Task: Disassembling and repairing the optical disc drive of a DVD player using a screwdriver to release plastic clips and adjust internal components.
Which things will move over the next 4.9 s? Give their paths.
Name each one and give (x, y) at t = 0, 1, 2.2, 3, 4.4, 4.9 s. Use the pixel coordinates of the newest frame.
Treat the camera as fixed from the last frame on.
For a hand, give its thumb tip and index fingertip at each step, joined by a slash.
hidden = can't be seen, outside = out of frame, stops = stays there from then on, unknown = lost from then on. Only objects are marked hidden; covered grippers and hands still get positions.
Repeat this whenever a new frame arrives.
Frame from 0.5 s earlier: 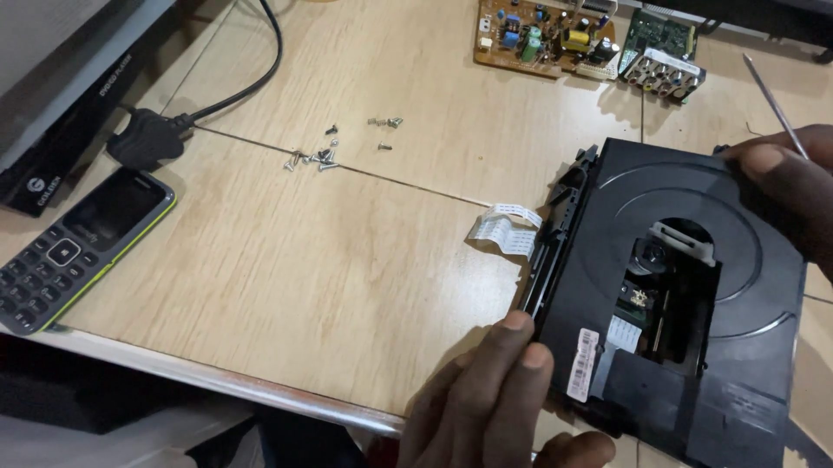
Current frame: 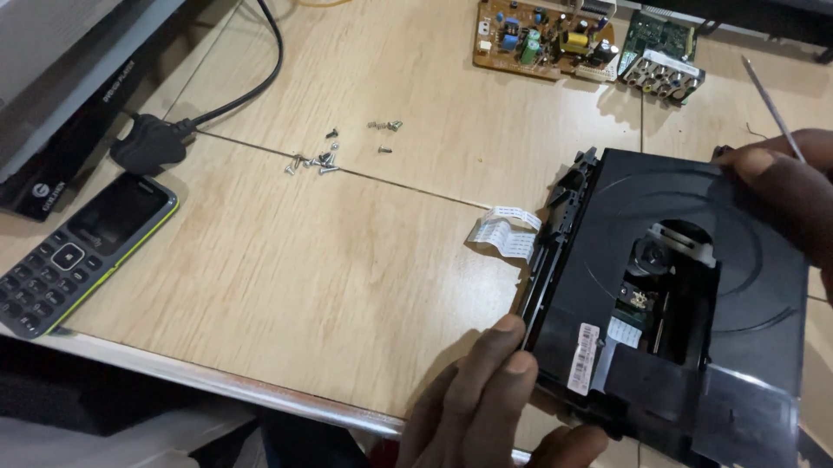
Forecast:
black optical disc drive: (665, 302) (657, 306) (668, 285) (660, 284) (696, 283) (683, 282)
thin metal screwdriver: (782, 124) (766, 152) (764, 153) (709, 187) hidden hidden
left hand: (608, 413)/(519, 362) (618, 422)/(548, 343) (564, 249)/(556, 95) (527, 206)/(570, 149) (604, 288)/(594, 147) (567, 286)/(580, 146)
right hand: (741, 160)/(725, 166) (707, 158)/(700, 172) (749, 174)/(726, 134) (694, 212)/(703, 138) unknown

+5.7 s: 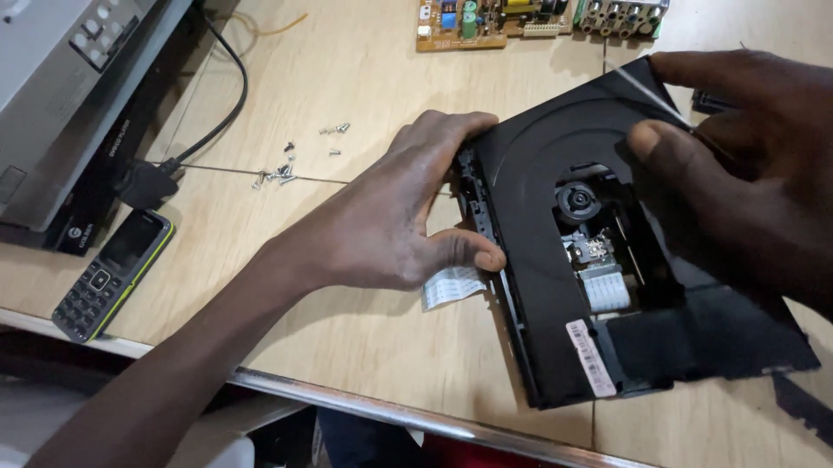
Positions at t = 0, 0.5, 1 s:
thin metal screwdriver: (666, 108) (633, 96) (654, 73)
left hand: (509, 261)/(498, 122) (513, 253)/(494, 117) (518, 255)/(504, 94)
right hand: (637, 128)/(652, 61) (648, 118)/(654, 111) (655, 100)/(657, 98)

